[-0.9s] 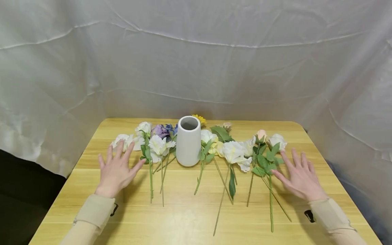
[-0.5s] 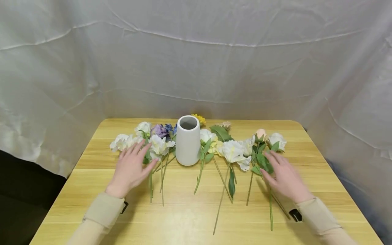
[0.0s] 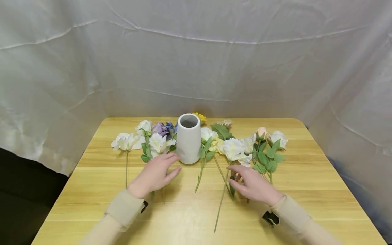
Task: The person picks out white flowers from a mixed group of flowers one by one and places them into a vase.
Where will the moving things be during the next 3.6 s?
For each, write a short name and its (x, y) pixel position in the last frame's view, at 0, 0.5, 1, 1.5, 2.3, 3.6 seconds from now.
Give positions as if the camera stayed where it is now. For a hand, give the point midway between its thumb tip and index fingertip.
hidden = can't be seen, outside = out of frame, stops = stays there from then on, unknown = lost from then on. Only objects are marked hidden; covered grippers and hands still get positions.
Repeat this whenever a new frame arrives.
white iris with long thin stem: (233, 154) (233, 154) (234, 152) (239, 148) (248, 124) (269, 60)
left hand: (183, 163) (193, 167) (194, 166) (189, 158) (188, 130) (192, 132)
right hand: (228, 174) (222, 175) (223, 172) (224, 166) (233, 140) (235, 78)

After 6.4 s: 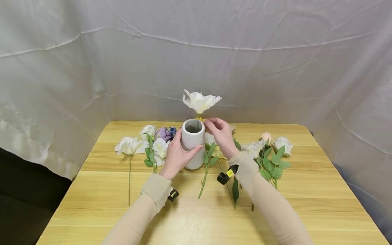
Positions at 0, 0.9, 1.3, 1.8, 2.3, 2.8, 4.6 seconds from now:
white rose with green leaves: (209, 150) (209, 150) (209, 150) (209, 150) (210, 148) (209, 147) (246, 110)
right hand: (206, 122) (227, 145) (217, 163) (210, 167) (214, 163) (210, 161) (235, 128)

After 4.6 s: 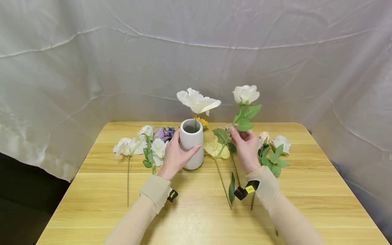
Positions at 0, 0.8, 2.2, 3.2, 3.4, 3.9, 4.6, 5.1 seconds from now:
white rose with green leaves: (243, 109) (254, 78) (232, 103) (217, 105) (217, 103) (211, 108) (208, 107) (206, 109)
right hand: (233, 127) (230, 99) (212, 117) (207, 122) (211, 115) (211, 113) (206, 112) (206, 115)

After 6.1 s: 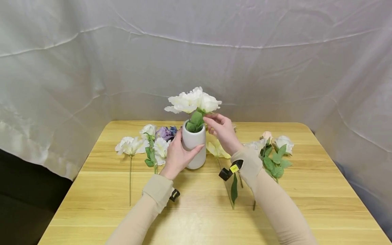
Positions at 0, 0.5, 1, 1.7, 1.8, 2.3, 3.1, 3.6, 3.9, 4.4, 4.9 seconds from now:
left hand: (196, 136) (195, 136) (190, 141) (155, 156) (147, 158) (129, 167) (134, 169) (136, 168) (137, 166) (135, 167) (134, 165)
right hand: (205, 119) (210, 127) (212, 140) (189, 159) (183, 161) (167, 163) (162, 171) (162, 171) (162, 172) (161, 176) (166, 178)

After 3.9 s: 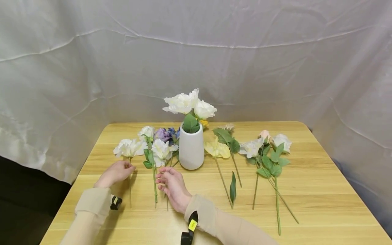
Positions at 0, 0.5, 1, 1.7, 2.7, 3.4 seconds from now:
white iris with drooping petals: (130, 151) (129, 151) (126, 147) (123, 128) (125, 84) (164, 62)
left hand: (136, 168) (134, 169) (132, 167) (128, 149) (145, 114) (177, 95)
right hand: (160, 173) (159, 177) (165, 179) (187, 160) (197, 139) (196, 139)

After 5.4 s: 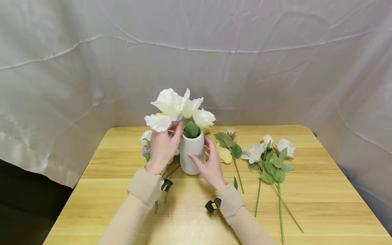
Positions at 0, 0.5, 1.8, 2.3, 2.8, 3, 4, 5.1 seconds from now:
white iris with drooping petals: (170, 110) (169, 109) (170, 114) (173, 117) stops
left hand: (183, 123) (183, 123) (183, 125) (183, 128) (181, 132) (176, 136) (164, 171) (168, 181)
right hand: (197, 144) (198, 144) (198, 144) (198, 144) (198, 143) (198, 144) (191, 165) (190, 169)

